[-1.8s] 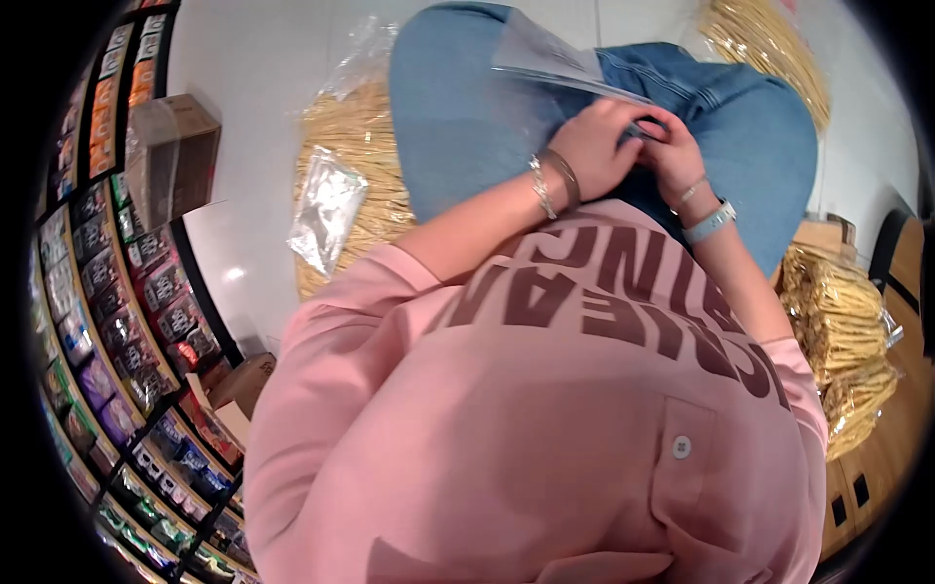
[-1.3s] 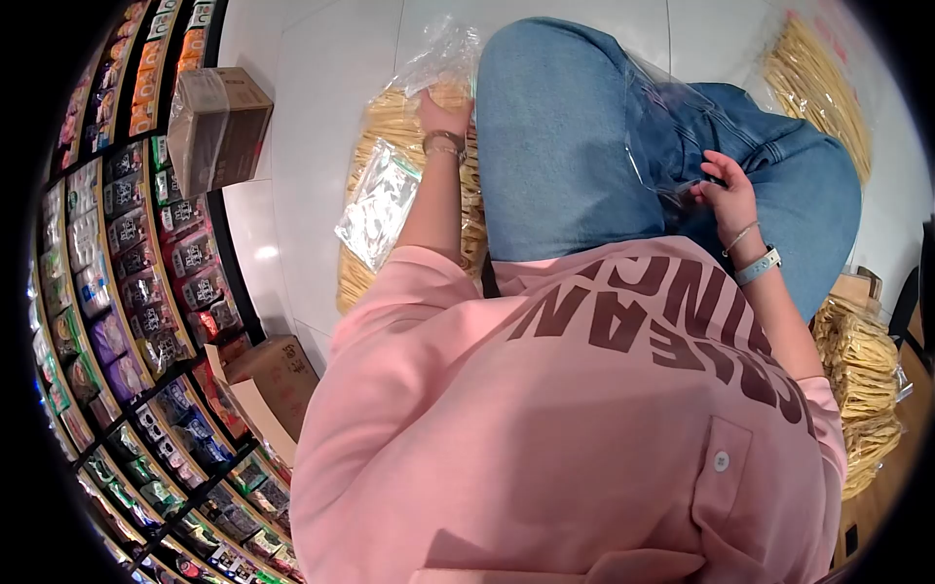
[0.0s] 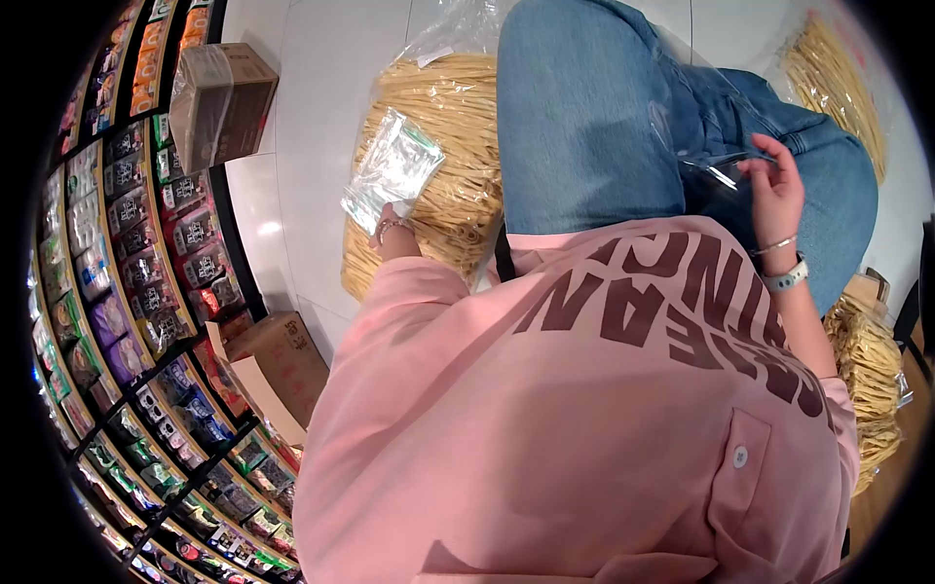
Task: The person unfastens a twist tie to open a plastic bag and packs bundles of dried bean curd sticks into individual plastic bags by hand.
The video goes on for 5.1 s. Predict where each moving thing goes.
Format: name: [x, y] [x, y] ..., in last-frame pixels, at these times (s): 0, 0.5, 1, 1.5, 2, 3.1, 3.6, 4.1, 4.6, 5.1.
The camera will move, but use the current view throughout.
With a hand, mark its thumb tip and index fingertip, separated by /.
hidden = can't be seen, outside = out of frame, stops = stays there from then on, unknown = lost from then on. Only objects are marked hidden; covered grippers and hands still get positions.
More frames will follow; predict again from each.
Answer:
small clear plastic bag: [704, 128] [789, 175] [782, 162] [743, 133] [733, 119] [734, 95] stops
left hand: [390, 209]/[374, 220] [548, 20]/outside [770, 207]/[764, 201] [732, 160]/[727, 128] [718, 159]/[736, 159] [721, 159]/[750, 160] [731, 159]/[751, 162] stops
right hand: [755, 163]/[753, 136] [844, 176]/[888, 140] [806, 188]/[862, 154] [768, 171]/[787, 138] [768, 159]/[775, 141] [849, 170]/[853, 164] [872, 169]/[849, 151] [903, 156]/[896, 146] [885, 145]/[874, 140] [877, 170]/[874, 157]

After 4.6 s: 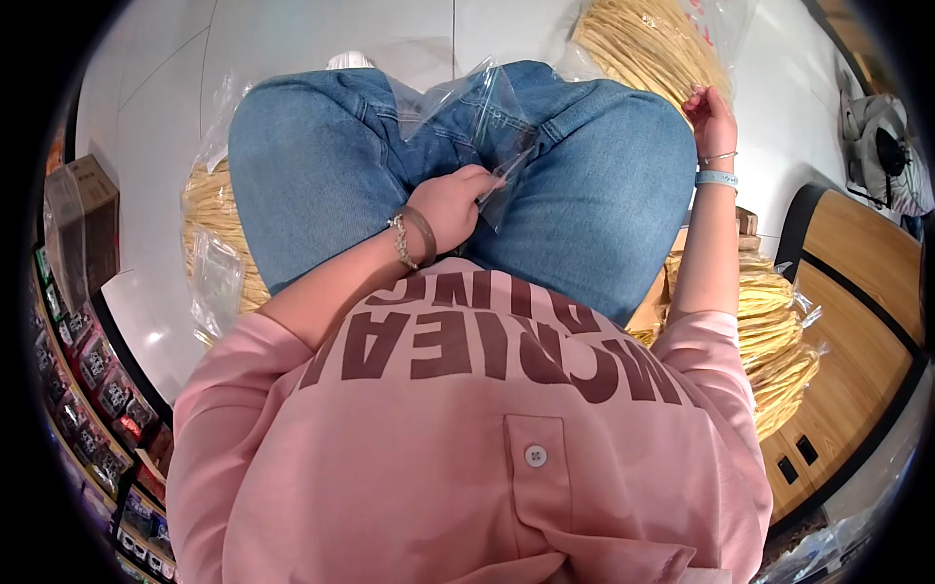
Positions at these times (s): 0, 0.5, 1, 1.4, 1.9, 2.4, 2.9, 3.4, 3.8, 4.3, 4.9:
small clear plastic bag: [462, 114] [465, 114] [465, 108] [467, 106] [466, 109] [466, 110] [467, 110] [467, 113] [466, 130] [466, 132] [457, 170]
bundle of dried bean curd sticks: hidden hidden hidden hidden hidden hidden hidden hidden [690, 185] [669, 287] [710, 463]
left hand: [466, 200]/[502, 183] [473, 199]/[505, 183] [473, 196]/[504, 181] [474, 196]/[504, 179] [475, 197]/[505, 180] [474, 197]/[505, 179] [475, 198]/[506, 179] [476, 197]/[505, 183] [469, 192]/[491, 189] [440, 182]/[466, 173] [472, 229]/[455, 195]
right hand: [711, 88]/[692, 87] [697, 122]/[693, 107] [690, 128]/[701, 127] [689, 130]/[697, 131] [671, 148]/[677, 149] [657, 149]/[664, 149] [650, 152]/[657, 150] [647, 164]/[651, 157] [659, 219]/[664, 205] [648, 321]/[647, 323] [589, 418]/[652, 366]

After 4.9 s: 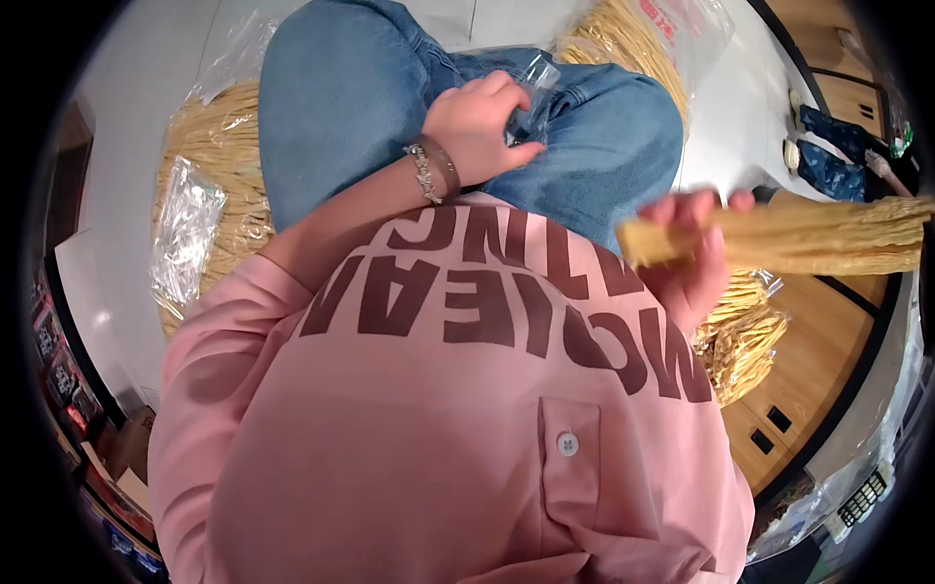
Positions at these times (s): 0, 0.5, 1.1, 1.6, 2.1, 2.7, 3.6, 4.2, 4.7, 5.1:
small clear plastic bag: [529, 88] [506, 56] [583, 41] [550, 11] outside [513, 50] [510, 38] [508, 40] [507, 34] [503, 34]
bundle of dried bean curd sticks: [789, 238] [748, 93] [797, 15] outside outside [501, 29] [507, 18] [505, 18] [503, 14] [497, 10]
left hand: [529, 141]/[522, 108] [554, 143]/[533, 113] [595, 0]/outside unknown
right hand: [702, 224]/[724, 195] [576, 88]/[607, 74] outside unknown

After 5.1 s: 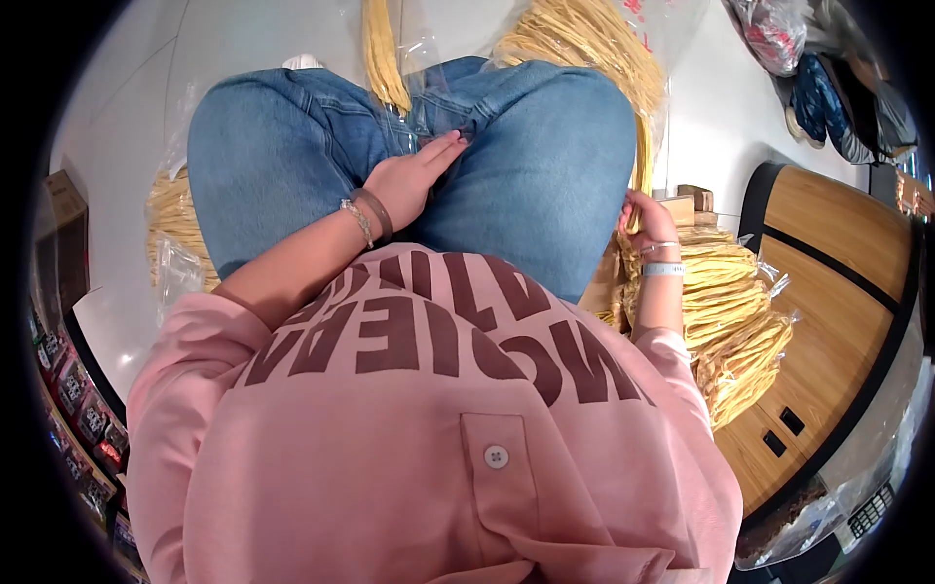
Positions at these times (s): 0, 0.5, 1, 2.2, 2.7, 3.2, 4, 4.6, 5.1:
small clear plastic bag: [394, 70] [401, 83] [412, 81] [403, 123] hidden hidden outside [320, 47] [397, 155]
bundle of dried bean curd sticks: [381, 47] [370, 64] hidden hidden hidden hidden hidden hidden hidden
bundle of dried bean curd sticks: [643, 153] [638, 236] [772, 267] outside hidden hidden [255, 28] [330, 99] [427, 170]
left hand: [419, 176]/[465, 144] [416, 160]/[453, 140] [364, 58]/[402, 38] [456, 42]/[465, 27] unknown
right hand: [629, 189]/[625, 195] [601, 304]/[597, 311] [624, 288]/[617, 262] [443, 2]/outside unknown

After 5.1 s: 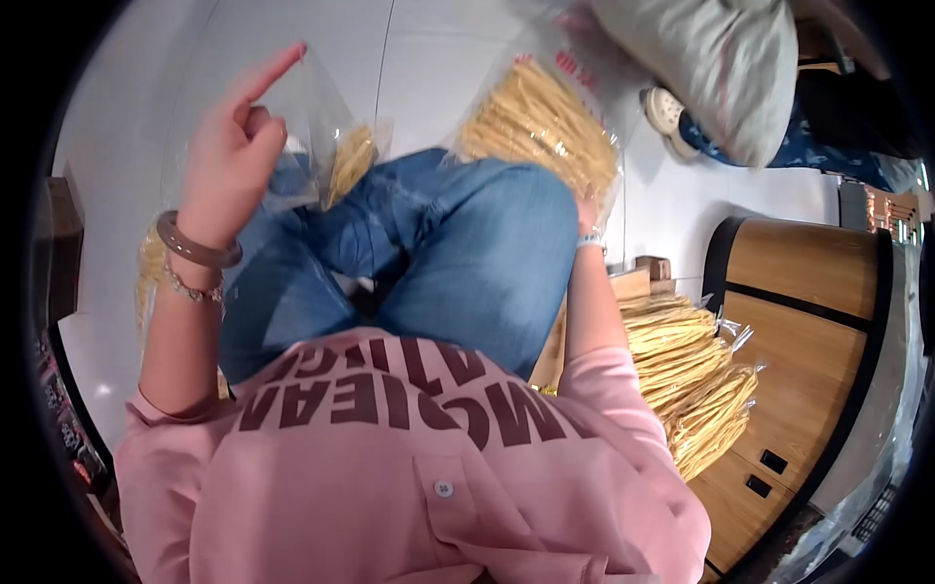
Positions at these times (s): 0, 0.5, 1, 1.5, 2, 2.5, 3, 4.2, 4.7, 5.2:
small clear plastic bag: [324, 139] [374, 46] [374, 57] [380, 57] [386, 50] [386, 44] [385, 45] [386, 46] [392, 49] [397, 52]
bundle of dried bean curd sticks: [351, 161] [395, 66] [395, 79] [401, 79] [406, 71] [406, 64] [407, 66] [408, 68] [413, 72] [417, 74]
left hand: [278, 104]/[310, 36] [316, 23]/outside [314, 31]/outside [322, 35]/outside [332, 24]/outside [335, 18]/outside [329, 22]/outside [332, 16]/outside [335, 19]/outside [341, 20]/outside
right hand: [571, 180]/[588, 178] [564, 187]/[592, 187] [565, 199]/[572, 198] [559, 197]/[560, 198] [559, 194]/[562, 194] [557, 167]/[575, 146] [545, 152]/[553, 130] [562, 177]/[570, 167] [585, 193]/[597, 190] [578, 206]/[584, 207]

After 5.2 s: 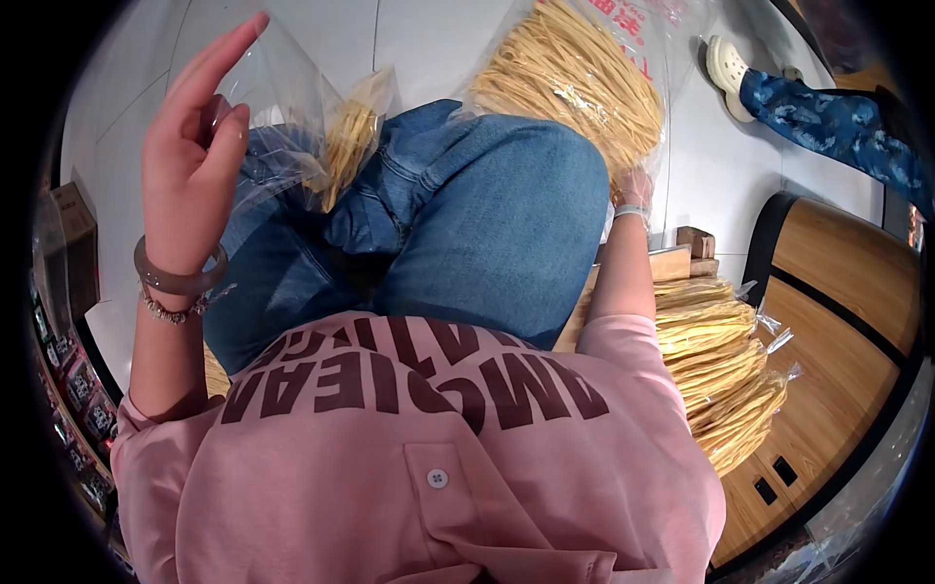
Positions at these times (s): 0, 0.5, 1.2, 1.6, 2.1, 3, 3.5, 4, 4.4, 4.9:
small clear plastic bag: [314, 120] [312, 124] [293, 139] [299, 138] [295, 145] [280, 164] [278, 184] [262, 186] [233, 201] [222, 222]
bundle of dried bean curd sticks: [349, 139] [351, 145] [334, 165] [338, 166] [331, 170] [316, 182] [317, 201] [293, 201] [254, 233] [231, 265]
bundle of dried bean curd sticks: hidden hidden [620, 166] [618, 164] [621, 173] [614, 239] [585, 287] [591, 290] [596, 293] [603, 298]
left hand: [229, 113]/[253, 27] [233, 118]/[255, 33] [218, 134]/[231, 38] [226, 133]/[243, 30] [217, 144]/[234, 43] [209, 163]/[208, 65] [212, 173]/[206, 79] [207, 182]/[200, 85] [197, 202]/[190, 97] [190, 194]/[181, 99]
right hand: [613, 174]/[621, 173] [629, 166]/[631, 165] [625, 178]/[619, 174] [591, 196]/[624, 185] [609, 193]/[623, 188] [613, 275]/[625, 269] [568, 286]/[583, 277] [566, 242]/[585, 239] [582, 240]/[595, 239] [590, 350]/[612, 338]

